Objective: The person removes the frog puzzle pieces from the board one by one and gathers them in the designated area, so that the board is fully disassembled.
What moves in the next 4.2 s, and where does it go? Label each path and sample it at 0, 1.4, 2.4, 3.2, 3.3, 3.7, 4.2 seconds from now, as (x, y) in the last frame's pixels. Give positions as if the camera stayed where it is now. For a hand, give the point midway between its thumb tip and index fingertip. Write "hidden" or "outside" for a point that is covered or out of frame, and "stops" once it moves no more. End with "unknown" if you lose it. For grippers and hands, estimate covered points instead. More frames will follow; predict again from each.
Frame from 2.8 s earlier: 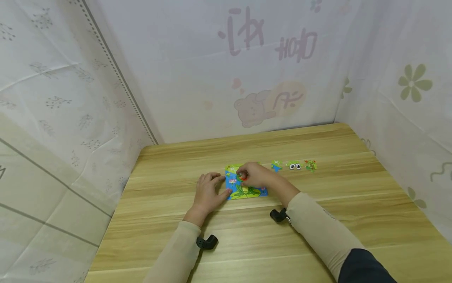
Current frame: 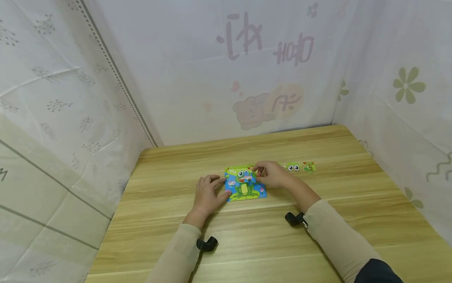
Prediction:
blue puzzle piece with pink lotus: (249, 178) (277, 184) stops
right hand: (249, 177) (280, 184) (280, 184) (271, 180) (267, 179) (252, 180) (242, 182)

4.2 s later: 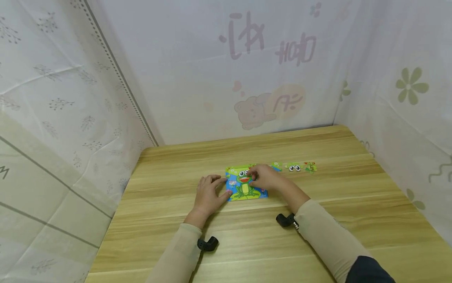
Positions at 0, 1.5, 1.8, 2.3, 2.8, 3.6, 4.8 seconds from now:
frog mouth puzzle piece: (244, 182) (245, 181) (245, 181) (248, 180) (256, 181) (273, 180) (297, 180)
right hand: (243, 182) (245, 178) (244, 178) (248, 178) (255, 179) (272, 178) (298, 178)

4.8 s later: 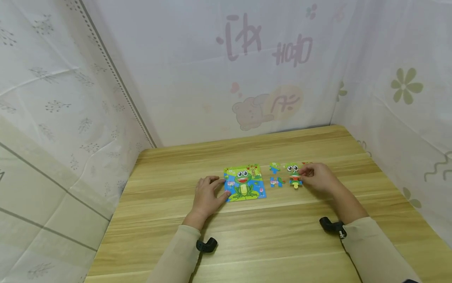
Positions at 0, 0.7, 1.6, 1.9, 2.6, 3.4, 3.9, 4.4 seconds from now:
right hand: (296, 178) (296, 179) (296, 180) (296, 180) (291, 175) (266, 178) (254, 181) (253, 181)

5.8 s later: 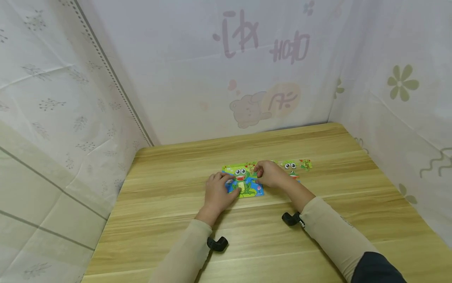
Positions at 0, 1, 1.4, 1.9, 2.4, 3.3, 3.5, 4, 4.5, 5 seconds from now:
blue puzzle piece with green leaf: (254, 178) (254, 178) (253, 179) (252, 179) (253, 179) (253, 178) (253, 178) (258, 176) (267, 176) (283, 178)
right hand: (250, 179) (250, 174) (250, 173) (249, 173) (249, 173) (250, 172) (252, 171) (257, 170) (268, 171) (283, 172)

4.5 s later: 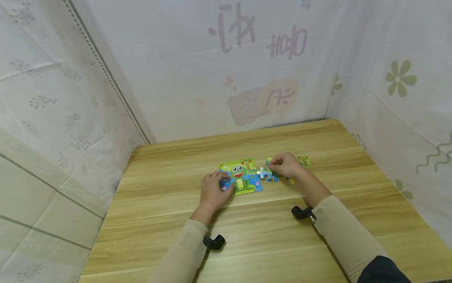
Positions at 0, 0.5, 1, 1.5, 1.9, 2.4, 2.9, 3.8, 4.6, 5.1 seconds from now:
blue puzzle piece with green leaf: (265, 173) (280, 175) (297, 174) (308, 175) (308, 176) (308, 176) (308, 177) hidden (308, 177) (308, 177)
left hand: (227, 183) (224, 186) (220, 188) stops
right hand: (266, 168) (281, 170) (298, 169) (310, 170) (310, 171) (310, 171) (310, 171) (268, 166) (237, 181) (231, 187)

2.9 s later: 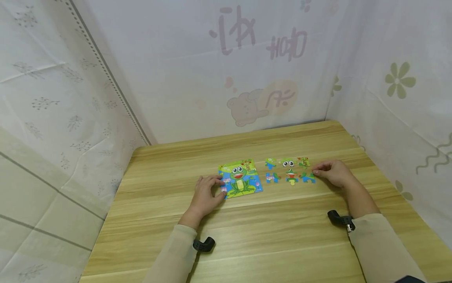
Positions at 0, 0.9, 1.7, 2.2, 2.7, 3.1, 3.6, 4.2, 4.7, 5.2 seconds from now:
corner puzzle piece with lily pad and frog foot: (230, 191) (230, 191) (230, 191) (230, 191) (230, 192) (230, 191) (231, 188) (233, 189) (239, 187) (255, 187)
right hand: (310, 172) (268, 167) (237, 182) (231, 188) (230, 191) (231, 187) (231, 186) (233, 186) (240, 184) (256, 186)

